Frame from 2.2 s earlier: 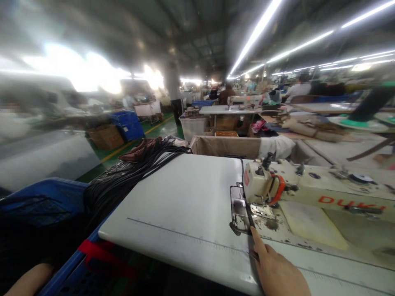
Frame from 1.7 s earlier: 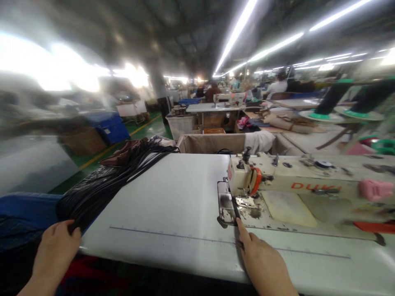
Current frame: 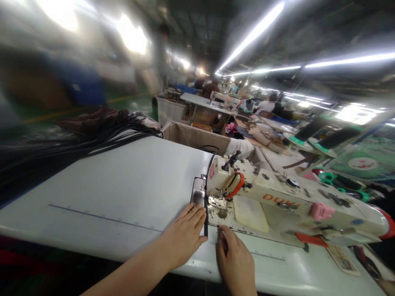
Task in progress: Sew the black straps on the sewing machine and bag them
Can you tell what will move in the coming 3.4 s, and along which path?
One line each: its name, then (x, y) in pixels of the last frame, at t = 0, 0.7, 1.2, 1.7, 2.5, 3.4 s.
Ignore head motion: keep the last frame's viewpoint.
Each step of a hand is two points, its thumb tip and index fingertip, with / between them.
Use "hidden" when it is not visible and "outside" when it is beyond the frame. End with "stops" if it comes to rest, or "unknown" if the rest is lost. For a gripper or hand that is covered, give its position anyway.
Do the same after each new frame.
black strap: (206, 196) (206, 196) (203, 193) (204, 197) (195, 157) (174, 189)
left hand: (209, 238)/(210, 214) (204, 222)/(207, 209) (201, 213)/(207, 203) (200, 205)/(206, 201) (195, 192)/(198, 193) (204, 220)/(205, 211)
right hand: (225, 239)/(221, 226) (225, 243)/(220, 228) (226, 244)/(220, 229) (225, 243)/(220, 229) (225, 244)/(220, 233) (225, 246)/(219, 234)

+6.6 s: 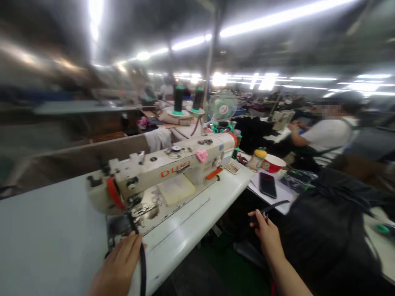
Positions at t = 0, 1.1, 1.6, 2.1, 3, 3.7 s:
black strap: (141, 251) (142, 239) (134, 227) (131, 224) (114, 201) (103, 166)
black strap: (272, 207) hidden hidden (170, 220) (166, 227) (164, 234)
left hand: (122, 257)/(139, 238) (138, 243)/(142, 228) (141, 242)/(143, 228) (138, 244)/(141, 230) (132, 244)/(139, 233) (129, 235)/(134, 222)

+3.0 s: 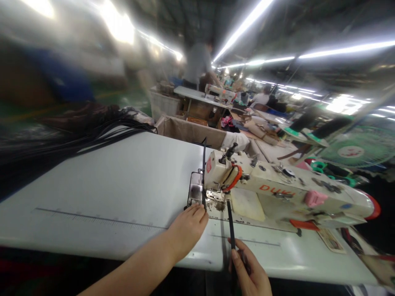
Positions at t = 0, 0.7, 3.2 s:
black strap: (204, 177) (209, 148) hidden
black strap: (232, 234) (228, 238) (210, 219)
left hand: (202, 219)/(208, 215) (200, 209)/(206, 203) unknown
right hand: (232, 251)/(229, 240) (229, 253)/(224, 242) (215, 231)/(209, 224)

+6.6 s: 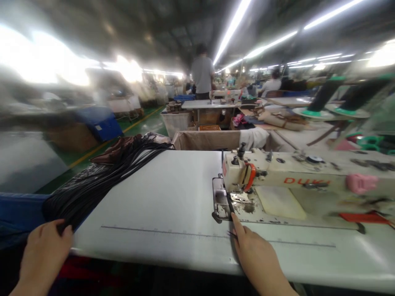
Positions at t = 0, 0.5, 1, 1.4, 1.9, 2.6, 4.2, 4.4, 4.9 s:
black strap: (230, 204) (231, 209) (236, 224) (234, 220) (231, 207) (229, 200) (207, 158) (204, 162) (192, 168)
small thread snips: (233, 235) (234, 239) (250, 235) (257, 236) (254, 238) (253, 240) stops
right hand: (241, 235)/(232, 216) (241, 237)/(234, 215) (244, 229)/(242, 215) (250, 230)/(249, 220) (256, 234)/(248, 225) (257, 239)/(248, 226) (257, 239)/(249, 229) stops

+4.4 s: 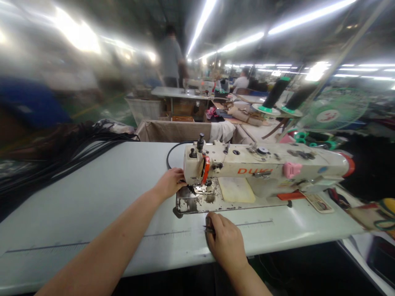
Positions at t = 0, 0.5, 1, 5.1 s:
black strap: (169, 154) (154, 160) (161, 177) hidden
small thread snips: (209, 228) (209, 228) (209, 227) outside
left hand: (186, 182)/(190, 182) (182, 189)/(184, 189) (189, 208)/(190, 199) unknown
right hand: (214, 225)/(208, 217) (215, 225)/(208, 218) (214, 225)/(208, 217) outside

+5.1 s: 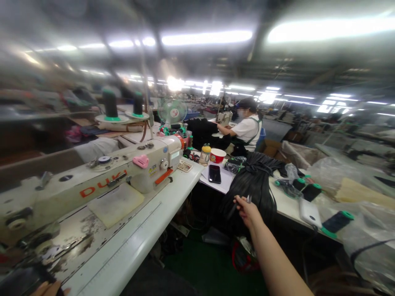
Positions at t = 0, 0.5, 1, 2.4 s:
black strap: hidden hidden outside (38, 269)
black strap: (233, 211) (222, 223) (219, 218) (112, 242)
small thread snips: (248, 199) (243, 204) (227, 211) hidden
right hand: (234, 196)/(233, 198) (229, 201)/(226, 204) (216, 206)/(215, 214) (109, 264)/(121, 255)

